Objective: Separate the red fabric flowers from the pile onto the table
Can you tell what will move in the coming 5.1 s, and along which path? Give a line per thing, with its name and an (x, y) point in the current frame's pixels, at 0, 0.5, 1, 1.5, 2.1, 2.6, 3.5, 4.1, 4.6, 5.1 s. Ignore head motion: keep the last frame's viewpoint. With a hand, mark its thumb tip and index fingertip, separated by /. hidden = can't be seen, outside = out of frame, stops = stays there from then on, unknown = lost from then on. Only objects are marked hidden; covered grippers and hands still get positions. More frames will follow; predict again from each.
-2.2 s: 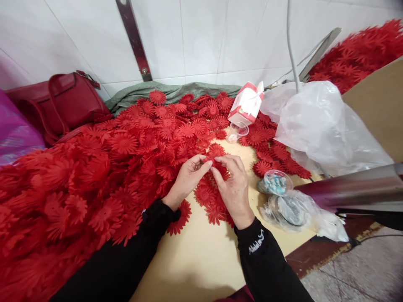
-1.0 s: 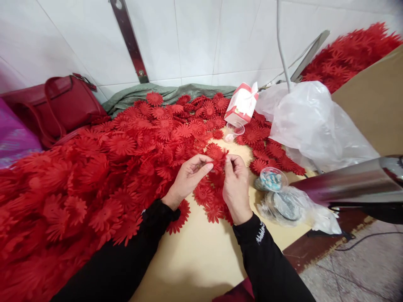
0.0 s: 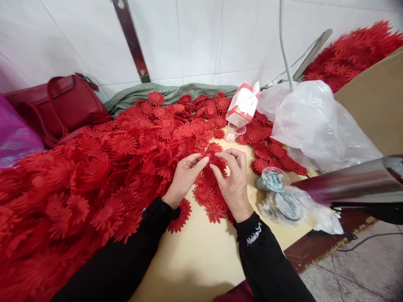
red fabric flower: hidden hidden hidden hidden hidden hidden (209, 161) (215, 162) (204, 152) (213, 157)
left hand: (212, 159)/(210, 161) (210, 159)/(204, 166) (218, 168)/(217, 163) (213, 161)/(209, 165) (216, 166)/(212, 167) (213, 168)/(207, 174) (212, 160)/(201, 169) (217, 167)/(213, 171) (205, 155)/(203, 158) (215, 161)/(209, 167)
right hand: (216, 163)/(214, 155) (215, 164)/(211, 159) (221, 161)/(217, 160) (214, 166)/(211, 160) (216, 164)/(217, 164) unknown

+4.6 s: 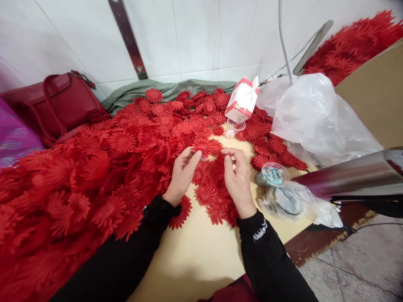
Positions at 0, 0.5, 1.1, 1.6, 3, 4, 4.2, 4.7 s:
red fabric flower: (203, 148) (212, 153) (213, 158) (210, 162) hidden hidden hidden hidden
bunch of red fabric flowers: (215, 200) (215, 200) (215, 200) (215, 200) (220, 201) (204, 195) (195, 194) (187, 198)
left hand: (204, 151)/(203, 155) (214, 158)/(209, 164) (220, 163)/(211, 169) (213, 164)/(210, 167) (222, 181)/(221, 173) (213, 163)/(214, 159) (202, 150)/(206, 149) (196, 149)/(196, 143)
right hand: (226, 156)/(220, 154) (217, 159)/(221, 149) (219, 158)/(218, 160) (231, 152)/(233, 150) (219, 158)/(212, 152) (207, 206)/(205, 186) (212, 196)/(197, 186) (222, 126)/(205, 122)

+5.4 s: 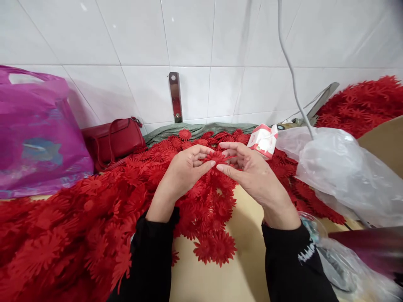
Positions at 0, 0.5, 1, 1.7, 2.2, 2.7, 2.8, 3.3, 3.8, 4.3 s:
red fabric flower: (217, 158) (211, 156) (216, 154) (215, 149) (219, 145) (218, 148) (219, 149) (220, 147) (216, 147) (223, 148)
left hand: (216, 162)/(215, 155) (214, 162)/(209, 155) (215, 160)/(212, 152) (216, 155)/(211, 143) (220, 156)/(213, 139) (222, 155)/(212, 148) (223, 156)/(213, 149) (218, 155)/(209, 141) (218, 155)/(211, 142) (220, 157)/(213, 146)
right hand: (218, 164)/(219, 146) (215, 161)/(212, 155) (217, 156)/(214, 152) (221, 151)/(217, 144) (222, 147)/(221, 149) (226, 146)/(224, 146) (225, 146)/(225, 146) (239, 138)/(239, 138) (224, 150)/(221, 152) (234, 143)/(233, 148)

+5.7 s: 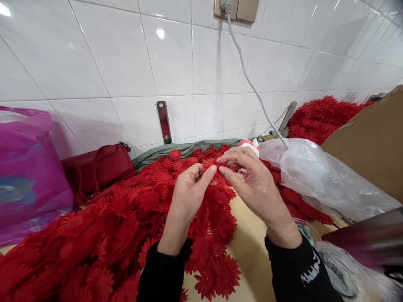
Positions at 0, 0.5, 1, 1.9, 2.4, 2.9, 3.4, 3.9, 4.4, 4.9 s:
red fabric flower: (211, 165) (212, 169) (224, 164) (224, 167) (219, 166) (225, 169) hidden hidden hidden hidden
left hand: (218, 167)/(217, 173) (219, 168)/(210, 183) (221, 171)/(224, 174) (217, 174)/(222, 172) (221, 171)/(219, 176) (223, 173)/(222, 180) (227, 189)/(217, 175) (221, 171)/(220, 172) (225, 169)/(221, 175) (228, 183)/(225, 186)
right hand: (222, 168)/(219, 164) (221, 173)/(218, 172) (229, 163)/(232, 163) (234, 161)/(230, 162) (222, 167)/(225, 159) (228, 166)/(231, 167) (235, 169)/(237, 159) (227, 175)/(228, 163) (227, 173)/(221, 165) (227, 175)/(231, 179)

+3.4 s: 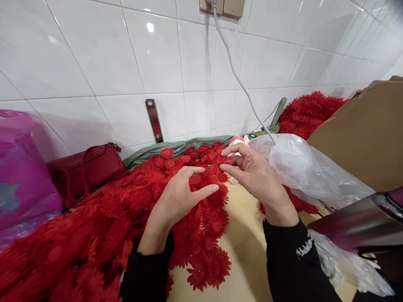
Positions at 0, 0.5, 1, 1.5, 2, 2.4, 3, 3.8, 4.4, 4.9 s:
left hand: (214, 185)/(206, 172) (208, 168)/(208, 169) (212, 166)/(209, 172) (216, 179)/(214, 183) (210, 168)/(210, 171) (222, 195)/(219, 194) (217, 177)/(216, 174) (212, 170)/(205, 183) (209, 176)/(204, 179) (208, 174)/(201, 177)
right hand: (222, 165)/(224, 156) (214, 171)/(214, 160) (214, 170)/(208, 162) (214, 172)/(218, 175) (219, 163)/(222, 161) (227, 156)/(231, 155) (216, 175)/(218, 166) (213, 176)/(216, 176) (227, 154)/(236, 149) (226, 159)/(221, 155)

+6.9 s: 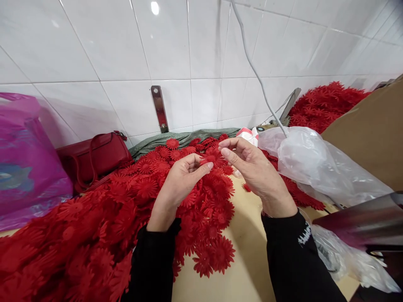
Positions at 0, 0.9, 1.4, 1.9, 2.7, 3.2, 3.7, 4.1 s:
red fabric flower: (212, 159) (213, 156) (221, 159) hidden hidden hidden hidden hidden
left hand: (217, 164)/(211, 169) (215, 158)/(213, 168) (220, 161)/(217, 164) (218, 179)/(218, 173) (217, 159)/(211, 173) (220, 162)/(221, 173) (216, 161)/(212, 170) (218, 160)/(214, 166)
right hand: (217, 150)/(219, 148) (215, 159)/(217, 162) (224, 151)/(227, 153) (227, 157)/(229, 158) (219, 164)/(218, 164) (224, 159)/(227, 163) (235, 149)/(239, 151) (228, 163)/(226, 159)

